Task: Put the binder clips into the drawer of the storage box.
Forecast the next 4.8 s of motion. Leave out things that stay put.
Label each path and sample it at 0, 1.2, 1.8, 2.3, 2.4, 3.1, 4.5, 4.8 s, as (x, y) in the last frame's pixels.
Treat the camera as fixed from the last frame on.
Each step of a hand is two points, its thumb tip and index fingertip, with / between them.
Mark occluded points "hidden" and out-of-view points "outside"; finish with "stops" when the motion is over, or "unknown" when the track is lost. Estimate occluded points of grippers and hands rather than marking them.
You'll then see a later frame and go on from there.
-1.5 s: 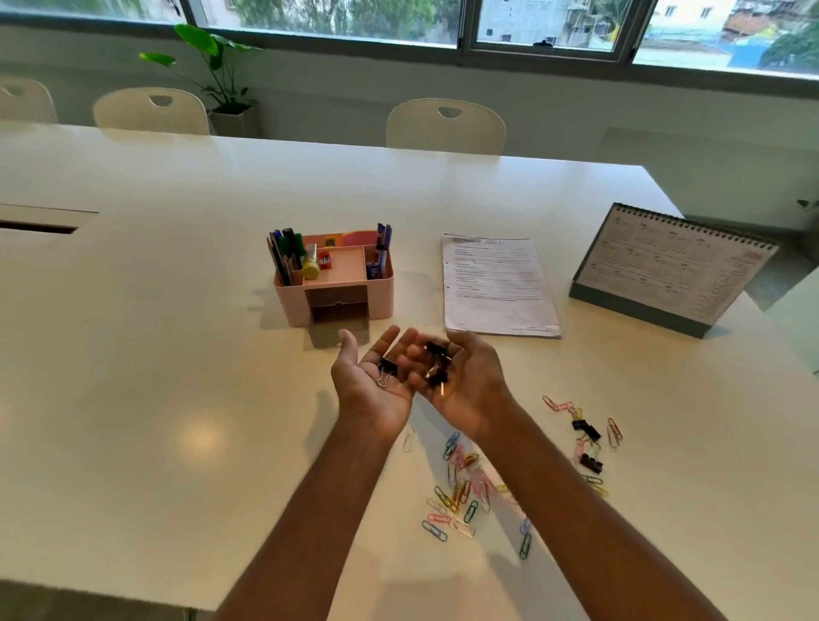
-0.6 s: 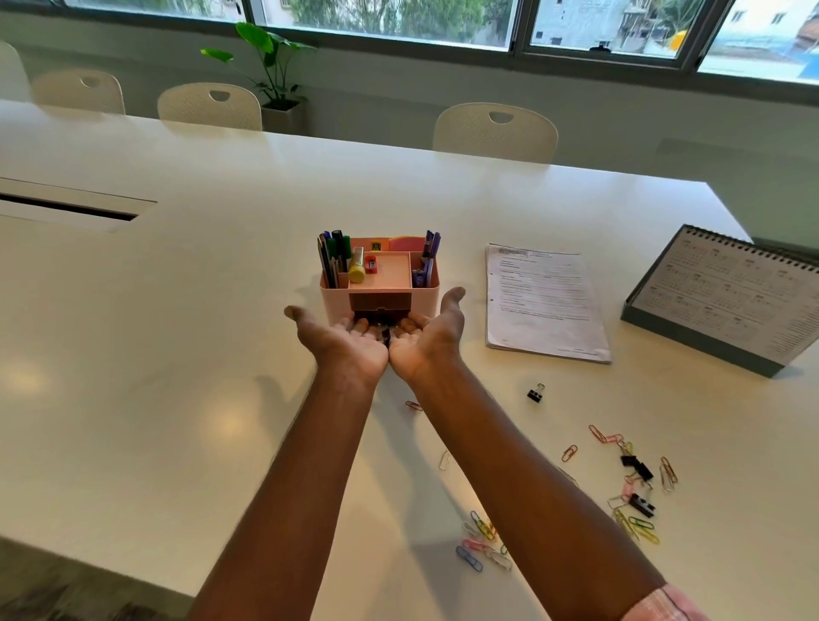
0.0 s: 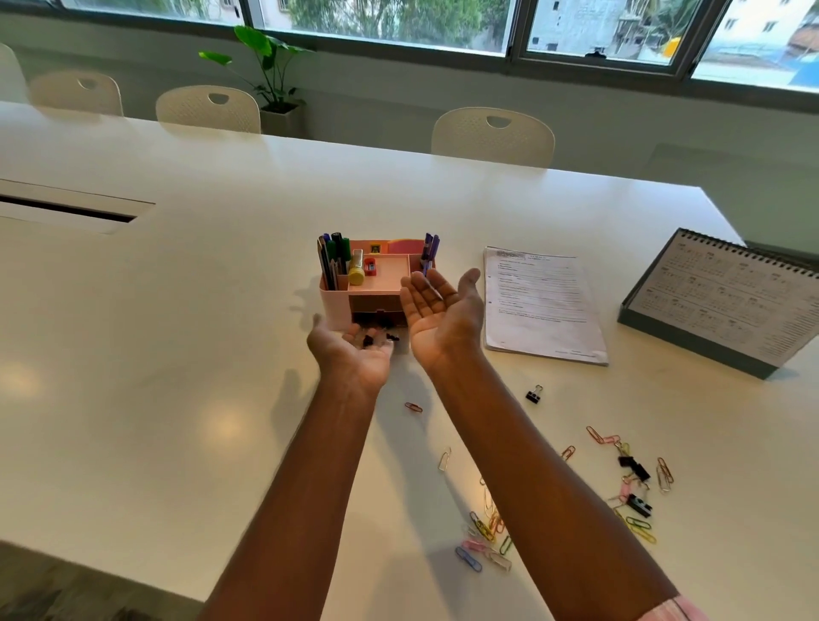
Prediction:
small bunch of black binder clips: (636, 476) (636, 476) (646, 477) (692, 507) (710, 509) (679, 471) (486, 393) (506, 392)
left hand: (329, 309)/(361, 316) (539, 377)/(553, 384) (634, 467)/(644, 447) (624, 459)/(630, 446) (625, 461)/(628, 444) (568, 415)/(571, 399) (484, 380)/(487, 389) (461, 361)/(484, 370)
right hand: (466, 272)/(422, 274) (643, 448)/(636, 440) (629, 490)/(663, 507) (697, 486)/(673, 486) (720, 495)/(691, 483) (654, 465)/(641, 452) (524, 391)/(548, 401) (497, 373)/(490, 379)

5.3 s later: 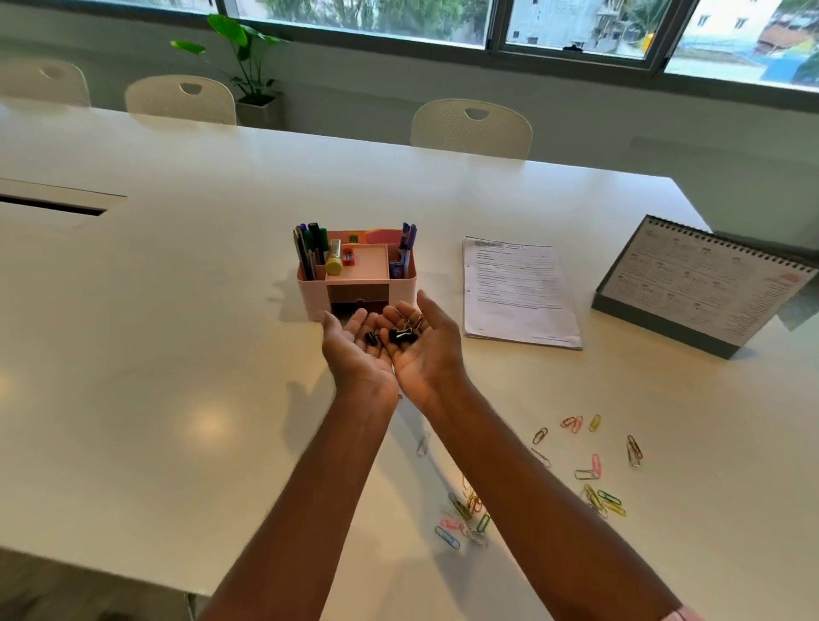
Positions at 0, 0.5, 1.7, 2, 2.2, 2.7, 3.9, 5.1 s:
small bunch of black binder clips: (397, 335) (364, 315) hidden hidden hidden hidden hidden hidden
left hand: (330, 312)/(373, 309) (277, 285)/(331, 295) (313, 314)/(346, 326) (323, 305)/(354, 317) (319, 302)/(356, 315) (323, 301)/(365, 306) (333, 303)/(366, 297) (323, 326)/(366, 321)
right hand: (415, 295)/(391, 305) (400, 264)/(369, 283) (420, 343)/(443, 337) (430, 377)/(440, 352) stops

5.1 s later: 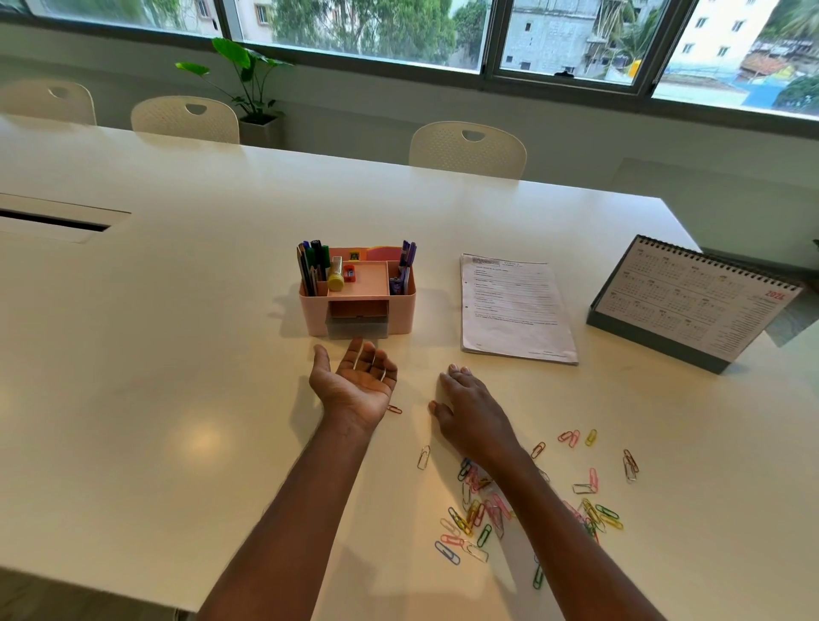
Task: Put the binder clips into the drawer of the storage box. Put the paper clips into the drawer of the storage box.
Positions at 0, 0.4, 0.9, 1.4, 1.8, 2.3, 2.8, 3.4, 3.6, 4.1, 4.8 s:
large bunch of colored paper clips: (482, 508) (482, 508) (482, 508) (482, 508) (519, 513) (519, 503) (515, 483) (513, 460) (508, 458) (509, 428) (497, 423)
left hand: (327, 342)/(369, 337) (341, 347)/(370, 348) (352, 377)/(367, 369) (432, 440)/(409, 393) (486, 488)/(447, 413) (505, 517)/(483, 440) (524, 505)/(491, 429) (506, 493)/(481, 420) (491, 576)/(473, 486) (508, 504)/(493, 436) (486, 437)/(490, 410)
right hand: (435, 399)/(446, 365) (435, 402)/(446, 365) (439, 443)/(451, 398) (474, 533)/(501, 445) (567, 499)/(616, 442) (528, 530)/(561, 442) (502, 536)/(555, 446) (501, 548)/(558, 446) outside/(533, 538) (498, 522)/(518, 456) (493, 450)/(501, 416)

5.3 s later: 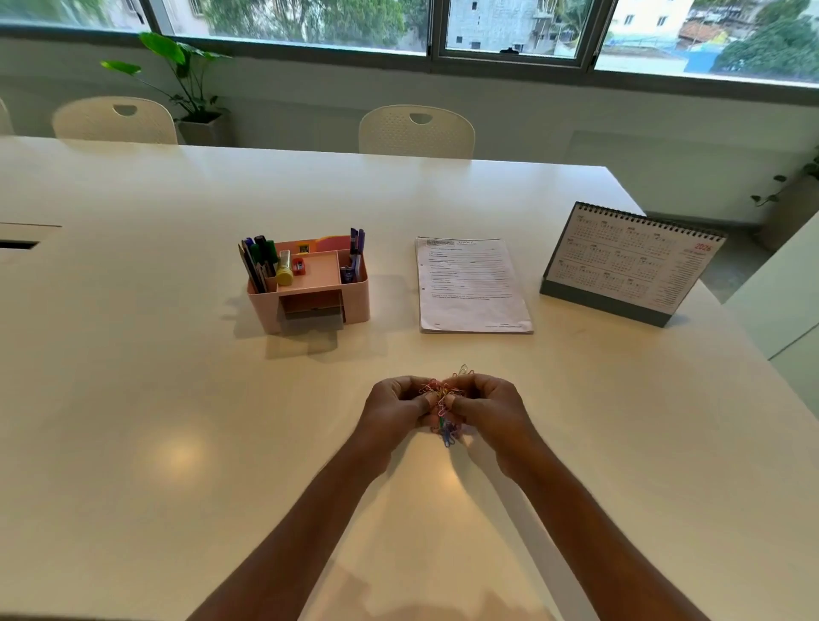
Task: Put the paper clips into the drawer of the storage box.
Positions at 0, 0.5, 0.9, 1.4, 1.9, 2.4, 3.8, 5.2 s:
large bunch of colored paper clips: (443, 405) (411, 381) (346, 337) (302, 289) (312, 318) stops
left hand: (433, 398)/(438, 392) (378, 353)/(402, 374) (318, 313)/(345, 332) (275, 259)/(299, 280) (265, 255)/(296, 286) (301, 285)/(304, 298) (358, 343)/(359, 324) (431, 403)/(437, 395)
right hand: (450, 401)/(445, 391) (432, 376)/(413, 377) (372, 332)/(362, 331) (315, 278)/(324, 274) (316, 273)/(320, 276) (335, 266)/(332, 270) (470, 352)/(466, 345) (436, 408)/(436, 399)

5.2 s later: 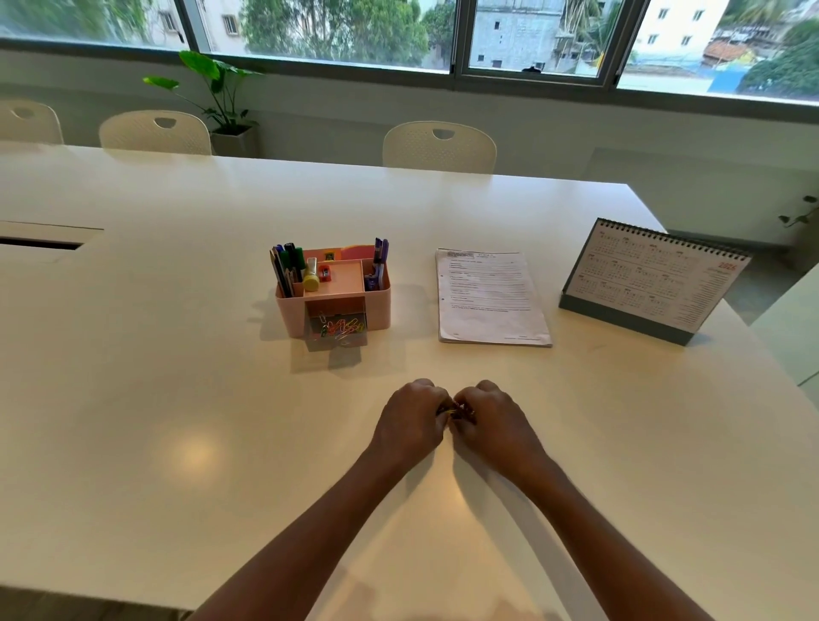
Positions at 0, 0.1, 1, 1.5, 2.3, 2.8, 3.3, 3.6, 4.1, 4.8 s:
bunch of colored paper clips: (453, 410) (453, 408) (434, 397) (396, 359) (331, 305) (331, 319) (331, 319) hidden hidden hidden
small bunch of colored paper clips: hidden hidden hidden (431, 416) (431, 416) (431, 416) (431, 416) (426, 425) (430, 436) (428, 435)
left hand: (449, 411)/(455, 403) (447, 409)/(453, 404) (412, 402)/(428, 389) (373, 348)/(386, 348) (300, 278)/(323, 297) (307, 274)/(317, 291) (374, 337)/(378, 328) (406, 446)/(400, 395) (405, 436)/(405, 392) (428, 455)/(412, 391)
right hand: (454, 416)/(454, 407) (454, 412)/(452, 404) (454, 398)/(438, 384) (422, 361)/(402, 349) (361, 306)/(344, 294) (361, 308)/(348, 289) (416, 353)/(405, 347) (437, 426)/(423, 395) (502, 431)/(486, 402) (434, 408)/(428, 372)

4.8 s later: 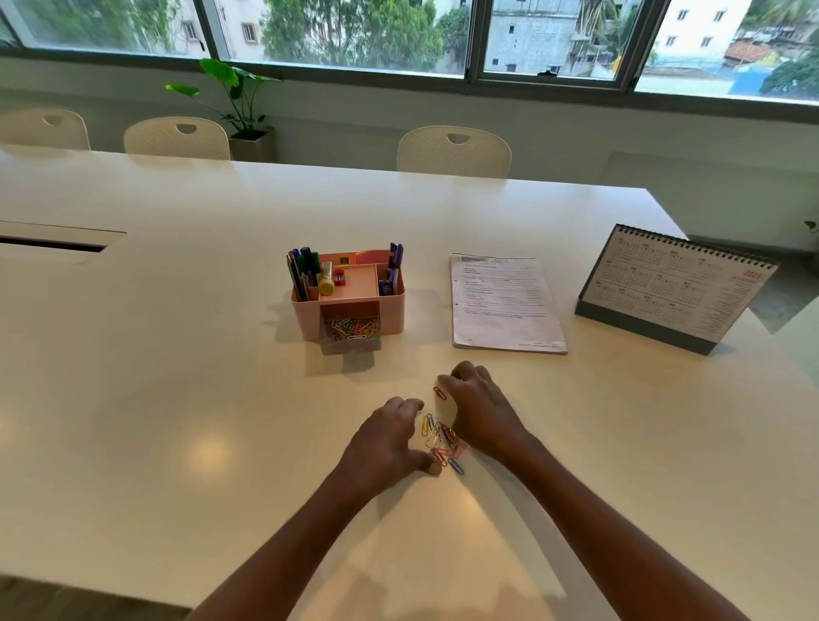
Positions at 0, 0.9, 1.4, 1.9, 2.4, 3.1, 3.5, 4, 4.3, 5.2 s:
small bunch of colored paper clips: (442, 442) (438, 442) (429, 433) (425, 431) (420, 420) (369, 323) (347, 309) (355, 324) (355, 324) hidden
left hand: (442, 462)/(426, 398) (429, 450)/(430, 415) (426, 425)/(432, 422) (416, 429)/(427, 429) (413, 421)/(414, 418) (361, 330)/(365, 322) (340, 309)/(343, 303) (318, 278)/(345, 294) (327, 287)/(349, 298) (418, 423)/(418, 411)
right hand: (448, 414)/(442, 379) (445, 463)/(455, 428) (431, 428)/(436, 424) (434, 432)/(436, 428) (420, 426)/(424, 418) (378, 331)/(372, 326) (358, 307)/(349, 303) (359, 296)/(352, 297) (374, 297)/(370, 301) (417, 428)/(428, 422)

